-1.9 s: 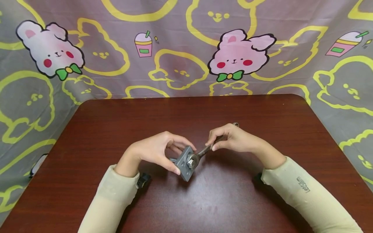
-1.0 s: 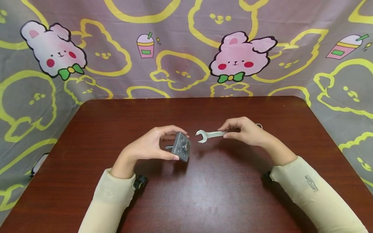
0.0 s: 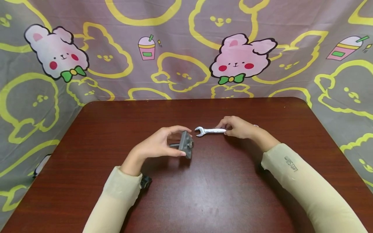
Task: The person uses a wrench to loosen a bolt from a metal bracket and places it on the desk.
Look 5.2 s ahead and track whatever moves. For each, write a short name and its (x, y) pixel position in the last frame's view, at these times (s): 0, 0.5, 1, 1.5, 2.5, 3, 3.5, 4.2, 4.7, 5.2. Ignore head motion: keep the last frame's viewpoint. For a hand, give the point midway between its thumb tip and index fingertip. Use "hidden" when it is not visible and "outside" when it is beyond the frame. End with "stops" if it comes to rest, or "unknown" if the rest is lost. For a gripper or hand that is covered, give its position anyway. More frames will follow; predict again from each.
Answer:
gray metal bracket plate: (186, 144) (189, 141) (190, 137) (192, 132) (195, 121) (194, 121) (196, 123) stops
silver hex bolt: (181, 145) (184, 142) (185, 139) (187, 134) (189, 126) (188, 126) stops
left hand: (188, 144) (190, 141) (191, 137) (193, 133) (196, 124) (196, 123) (198, 125) stops
right hand: (221, 132) (221, 132) (216, 127) (201, 133) (199, 122) (199, 127) (201, 123) (199, 128) (200, 125) (198, 129)

